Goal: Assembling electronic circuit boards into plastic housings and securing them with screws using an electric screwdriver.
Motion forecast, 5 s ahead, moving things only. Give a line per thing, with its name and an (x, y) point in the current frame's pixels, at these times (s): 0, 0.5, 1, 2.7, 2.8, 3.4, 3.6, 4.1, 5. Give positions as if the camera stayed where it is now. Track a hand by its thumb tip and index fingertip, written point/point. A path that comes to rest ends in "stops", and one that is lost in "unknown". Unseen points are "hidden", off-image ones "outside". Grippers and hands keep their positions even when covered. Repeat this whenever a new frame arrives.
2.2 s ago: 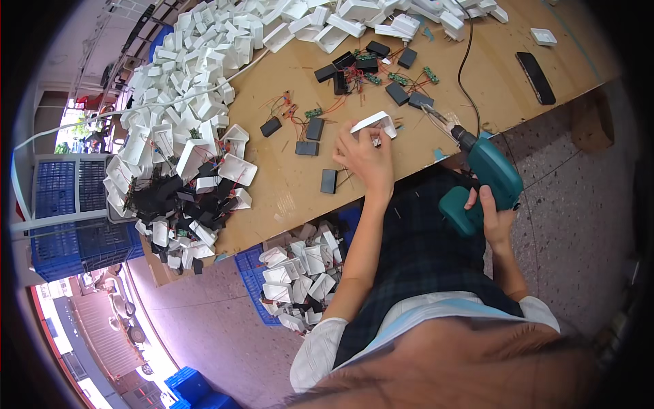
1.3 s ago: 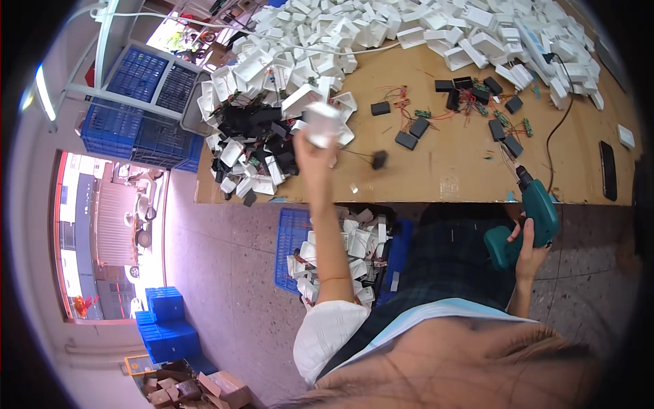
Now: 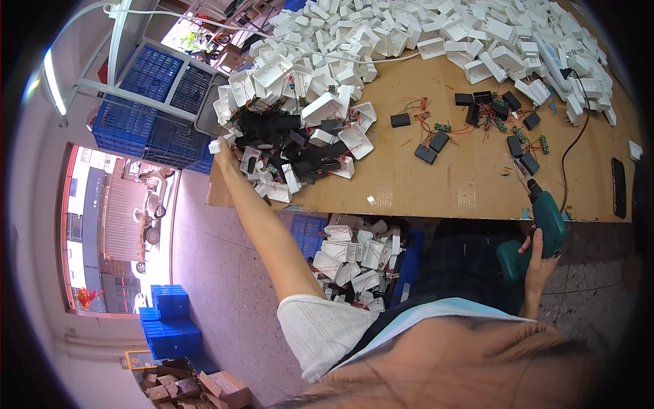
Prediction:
green soldering gun: (547, 220) (541, 217) (543, 205) (559, 224) (558, 224) (553, 221) (555, 225) (537, 245) (529, 243)
white plastic housing: (215, 146) (197, 143) (230, 144) (230, 144) (230, 144) (230, 144) hidden hidden hidden
black battery with wired circuit board: (401, 120) (401, 120) (401, 120) (401, 120) (401, 120) (391, 121) (396, 136) (429, 181) (435, 185)
left hand: (219, 133)/(224, 137) (190, 136)/(199, 139) (371, 140)/(371, 128) (464, 170)/(453, 170) (461, 166)/(449, 164) (380, 105)/(379, 106) (355, 107)/(361, 110) (478, 193)/(481, 189) (488, 179)/(486, 175)
right hand: (537, 229)/(535, 225) (531, 225)/(528, 223) (533, 213)/(529, 215) (550, 230)/(546, 226) (550, 231)/(546, 226) (546, 230)/(542, 222) (545, 232)/(541, 224) (528, 251)/(531, 241) (520, 249)/(527, 236)

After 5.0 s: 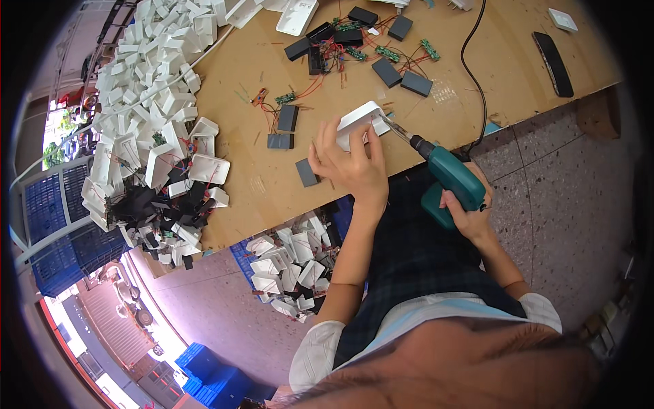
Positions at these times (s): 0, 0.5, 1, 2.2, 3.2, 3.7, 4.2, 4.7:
green soldering gun: (455, 176) (446, 170) (446, 166) (455, 157) (452, 159) (477, 173) (450, 157) (450, 158)
right hand: (447, 188)/(449, 169) (433, 185)/(441, 167) (438, 178)/(441, 165) (444, 174)/(437, 163) (440, 176)/(435, 167) (462, 189)/(455, 175) (436, 173)/(438, 163) (435, 174)/(438, 164)

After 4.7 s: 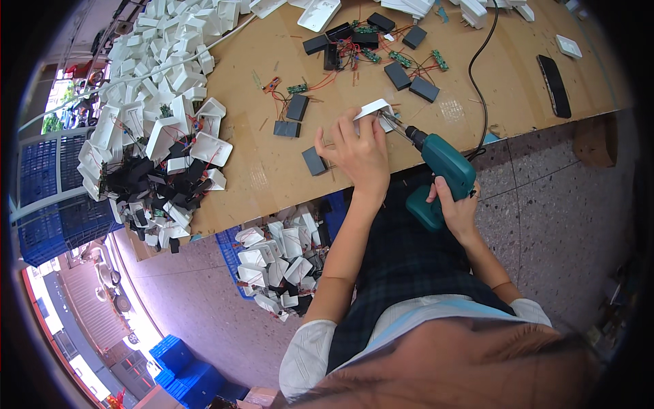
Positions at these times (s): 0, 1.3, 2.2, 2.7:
green soldering gun: (448, 164) (478, 187) (470, 173) (526, 180)
black battery with wired circuit board: (315, 161) (315, 160) (317, 146) (317, 147)
left hand: (373, 122)/(371, 122) (373, 123)/(370, 122) (354, 146)/(348, 142) (359, 133)/(355, 133)
right hand: (433, 178)/(436, 168) (467, 200)/(459, 185) (460, 188)/(452, 178) (512, 192)/(517, 162)

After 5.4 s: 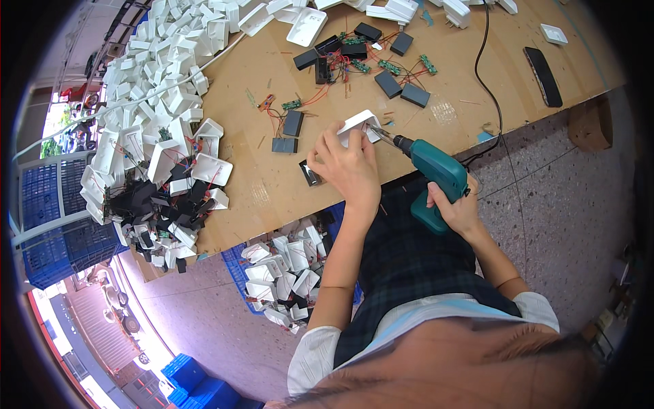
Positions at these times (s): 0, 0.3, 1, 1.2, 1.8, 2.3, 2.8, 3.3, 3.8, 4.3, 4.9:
green soldering gun: (439, 168) (437, 168) (435, 167) (435, 167) (432, 171) (428, 175) (435, 182) (503, 171) (505, 145) (502, 138) (499, 134)
white plastic housing: (359, 129) (358, 128) (359, 127) (359, 127) (359, 126) (360, 126) (361, 126) (356, 127) (263, 151) (111, 237) hidden
black battery with wired circuit board: (311, 173) (309, 173) (310, 172) (310, 172) (309, 171) (310, 171) (310, 171) (309, 170) (291, 188) hidden hidden
right hand: (427, 184)/(431, 174) (424, 184)/(428, 172) (424, 183)/(425, 175) (423, 183)/(424, 173) (420, 185)/(422, 176) (417, 189)/(421, 176) (426, 195)/(429, 180) (486, 185)/(478, 167) (491, 158)/(483, 145) (491, 149)/(486, 140) (488, 145)/(480, 135)

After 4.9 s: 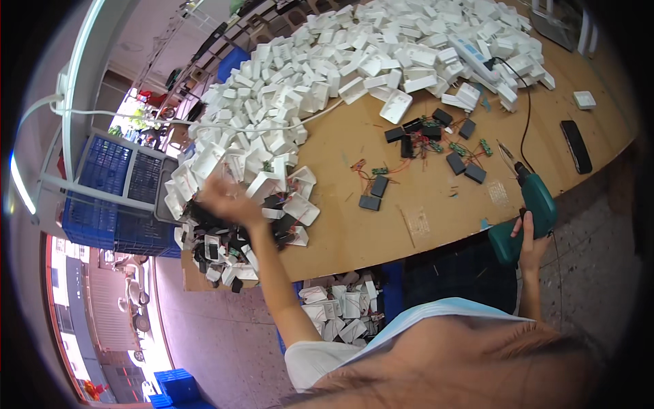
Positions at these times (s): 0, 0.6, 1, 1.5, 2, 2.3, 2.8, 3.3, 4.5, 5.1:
green soldering gun: (538, 202) (550, 217) (541, 214) (536, 217) (536, 217) (534, 222) (534, 222) (532, 225) (506, 231) (494, 242)
white plastic housing: (395, 106) (385, 127) (428, 184) stops
black battery with wired circuit board: (379, 186) (379, 186) (379, 186) (379, 186) (339, 201) (330, 212) (353, 211) (354, 245) (378, 225) (399, 223)
black battery with wired circuit board: (370, 202) (370, 202) (370, 202) (370, 202) (364, 209) (343, 212) (345, 197) stops
left hand: (227, 183)/(218, 176) (372, 133)/(369, 131) (406, 185)/(404, 176) (354, 160)/(345, 163) (313, 180)/(307, 182) (308, 191)/(304, 193) (322, 184)/(316, 172) (332, 222)/(342, 212) (435, 214)/(432, 212) (460, 242)/(457, 238)
right hand: (528, 212)/(523, 205) (539, 225)/(535, 216) (530, 224)/(524, 214) (524, 228)/(519, 218) (524, 227)/(520, 223) (523, 232)/(519, 227) (523, 234)/(519, 224) (523, 237)/(518, 228) (485, 242)/(493, 226) (472, 243)/(489, 231)

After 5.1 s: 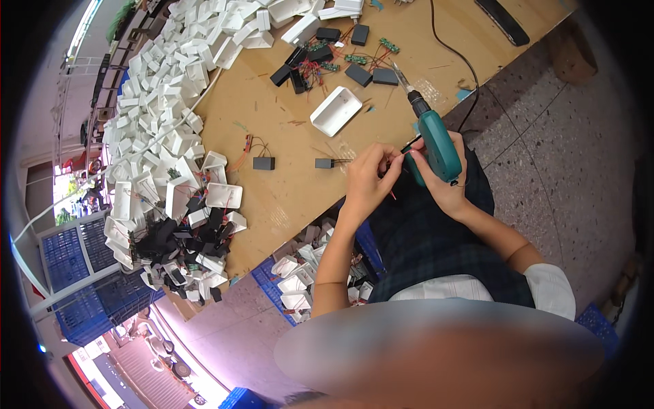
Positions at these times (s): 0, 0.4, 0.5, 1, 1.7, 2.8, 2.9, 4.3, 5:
green soldering gun: (438, 144) (438, 141) (441, 140) (450, 136) (420, 124) (417, 124) (417, 124) (417, 129) (457, 136)
black battery with wired circuit board: (324, 164) (324, 162) (324, 162) (300, 171) (305, 161) (306, 160) (306, 161) (306, 159) (298, 158)
left hand: (398, 157)/(393, 155) (400, 158)/(394, 156) (400, 158)/(395, 155) (339, 121)/(334, 120) (342, 114)/(338, 116) (343, 114)/(338, 112) (343, 114)/(338, 112) (343, 112)/(339, 112) (352, 129)/(343, 123)
right hand: (414, 154)/(428, 135) (415, 150)/(428, 135) (415, 150)/(426, 135) (442, 152)/(442, 131) (412, 143)/(413, 135) (408, 143)/(407, 130) (407, 143)/(407, 130) (408, 149)/(410, 137) (448, 150)/(440, 140)

